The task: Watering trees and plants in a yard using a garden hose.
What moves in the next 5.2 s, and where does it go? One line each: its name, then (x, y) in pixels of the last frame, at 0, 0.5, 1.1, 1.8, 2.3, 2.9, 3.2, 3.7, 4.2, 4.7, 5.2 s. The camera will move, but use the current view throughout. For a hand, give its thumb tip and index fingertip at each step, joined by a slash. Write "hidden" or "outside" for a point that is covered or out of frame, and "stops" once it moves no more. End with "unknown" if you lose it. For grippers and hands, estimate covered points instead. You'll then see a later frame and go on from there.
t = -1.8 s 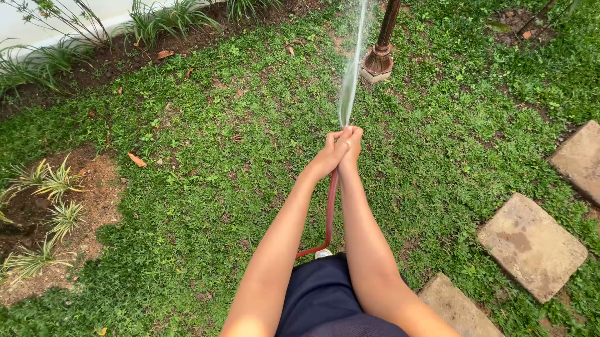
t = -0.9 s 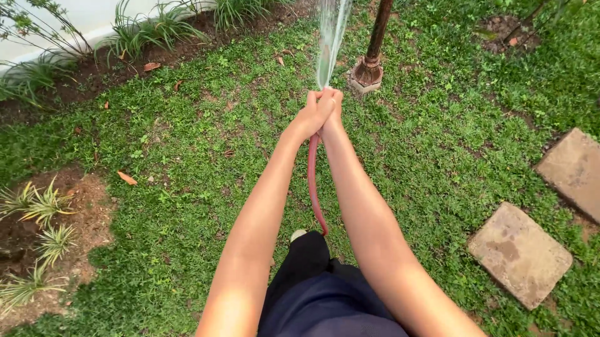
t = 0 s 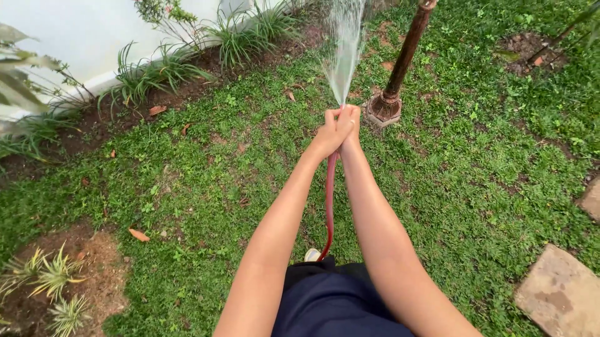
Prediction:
red garden hose: (329, 201) (335, 183) (334, 174) (340, 172) (340, 168) (338, 174) (331, 179) (302, 205) (278, 242) (252, 265) (263, 258)
left hand: (352, 122)/(337, 111) (354, 106)/(340, 99) (357, 98)/(344, 95) (365, 98)/(353, 93) (366, 97)/(354, 88) (359, 102)/(347, 95) (347, 108)/(333, 101) (298, 133)/(285, 132) (243, 181)/(229, 185) (192, 219)/(179, 228) (214, 202)/(200, 207)
right hand: (346, 104)/(344, 107) (348, 93)/(346, 97) (351, 89)/(349, 94) (357, 88)/(355, 94) (358, 84)/(355, 90) (350, 90)/(347, 97) (339, 95)/(337, 101) (289, 126)/(288, 130) (231, 176)/(232, 180) (183, 216)/(185, 219) (208, 194)/(208, 197)

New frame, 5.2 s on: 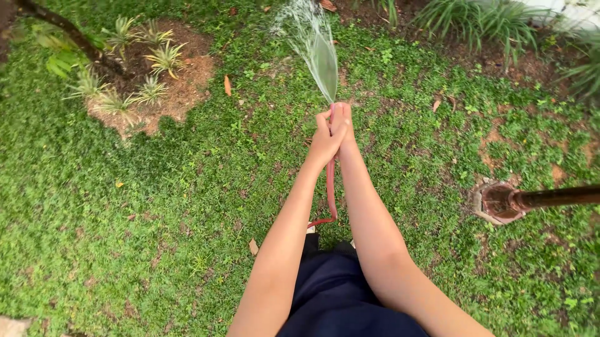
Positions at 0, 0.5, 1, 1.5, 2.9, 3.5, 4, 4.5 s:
red garden hose: (331, 195) (378, 200) (413, 220) (436, 231) (447, 230) (408, 218) (350, 203) (304, 205)
left hand: (347, 122)/(330, 112) (433, 134)/(417, 116) (502, 169)/(487, 145) (541, 197)/(534, 170) (564, 197)/(554, 173) (487, 159)/(471, 142) (386, 135)/(371, 123) (302, 129)/(289, 121)
right hand: (339, 103)/(335, 105) (428, 110)/(420, 112) (498, 143)/(485, 147) (540, 172)/(531, 173) (556, 173)/(546, 172) (479, 136)/(470, 140) (378, 116)/(374, 120) (298, 112)/(297, 116)

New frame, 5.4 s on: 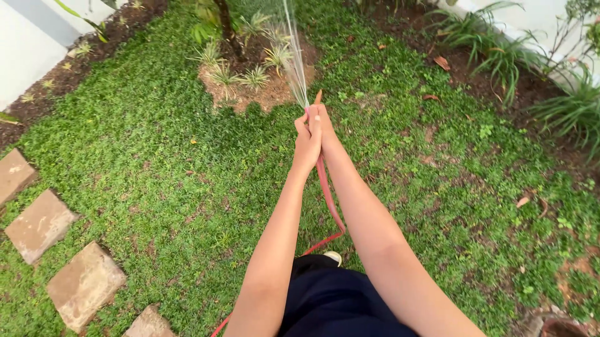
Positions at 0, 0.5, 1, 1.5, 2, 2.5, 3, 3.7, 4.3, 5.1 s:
red garden hose: (330, 201) (334, 181) (328, 163) (265, 151) (227, 147) (185, 132) (166, 130) (178, 117) (118, 123) (161, 132)
left hand: (316, 117)/(307, 114) (307, 111)/(306, 102) (298, 80)/(300, 70) (207, 74)/(218, 64) (141, 56)/(161, 51) (93, 40)/(117, 38) (23, 31)/(53, 31) (69, 65)/(96, 68) outside/(30, 78) outside/(37, 60)
right hand: (309, 108)/(310, 109) (310, 94)/(307, 97) (305, 56)/(302, 59) (215, 42)/(216, 48) (161, 19)/(165, 27) outside/(113, 4) outside (115, 23)/(120, 26) (66, 8)/(74, 15) outside

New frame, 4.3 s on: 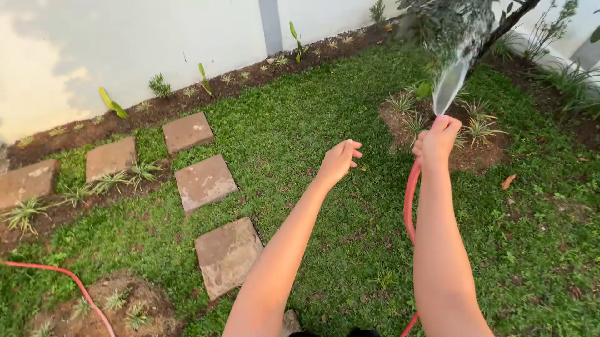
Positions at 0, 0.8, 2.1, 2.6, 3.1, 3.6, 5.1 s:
red garden hose: (408, 211) (445, 237) (399, 175) (354, 145) (356, 129) (393, 110) (404, 82)
left hand: (350, 141)/(359, 144) (373, 131)/(382, 138) (374, 78)/(384, 87) (348, 53)/(358, 64) (357, 45)/(366, 56) (392, 29)/(400, 38) (420, 17)/(427, 27)
right hand: (443, 116)/(441, 121) (514, 127)/(508, 131) (429, 68)/(428, 73) (408, 47)/(405, 53) (418, 35)/(413, 41) (462, 16)/(459, 21) outside

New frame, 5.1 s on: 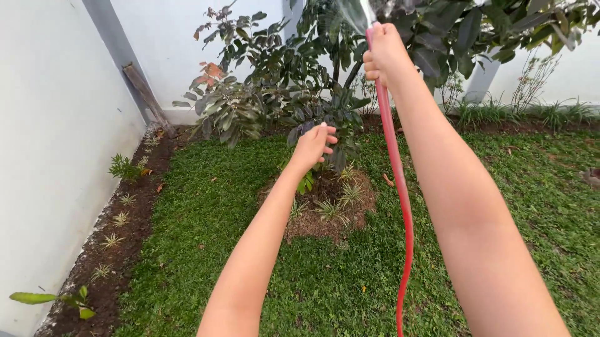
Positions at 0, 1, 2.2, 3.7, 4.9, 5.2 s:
red garden hose: (404, 197) (449, 211) (422, 217) (482, 285) (412, 248) (402, 238)
left hand: (324, 127)/(333, 131) (362, 105)/(370, 110) (353, 122)/(360, 126) (406, 145)/(411, 152) (313, 150)/(321, 155) (317, 134)/(325, 140)
right hand: (377, 24)/(373, 35) (445, 36)/(434, 49) (410, 59)/(404, 74) (515, 119)/(502, 131) (357, 132)/(357, 141) (374, 122)/(371, 130)

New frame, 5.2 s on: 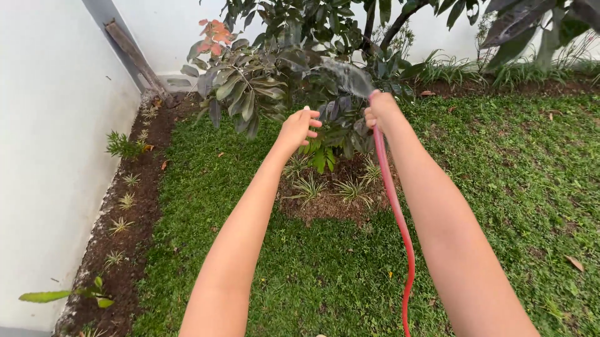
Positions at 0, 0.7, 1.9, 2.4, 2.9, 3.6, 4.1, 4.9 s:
red garden hose: (401, 223) (396, 196) (383, 190) (436, 251) (340, 258) (315, 283) (316, 294) (290, 272)
left hand: (307, 109)/(317, 115) (348, 86)/(360, 92) (342, 81)/(356, 86) (389, 116)/(400, 124) (352, 194)/(364, 205) (286, 206)/(293, 212) (292, 213)/(300, 219) (300, 214)/(305, 218)
right hand: (375, 91)/(372, 102) (414, 35)/(406, 43) outside outside (404, 181)/(397, 186) (301, 195)/(298, 196) (304, 199)/(302, 200) (313, 199)/(309, 200)

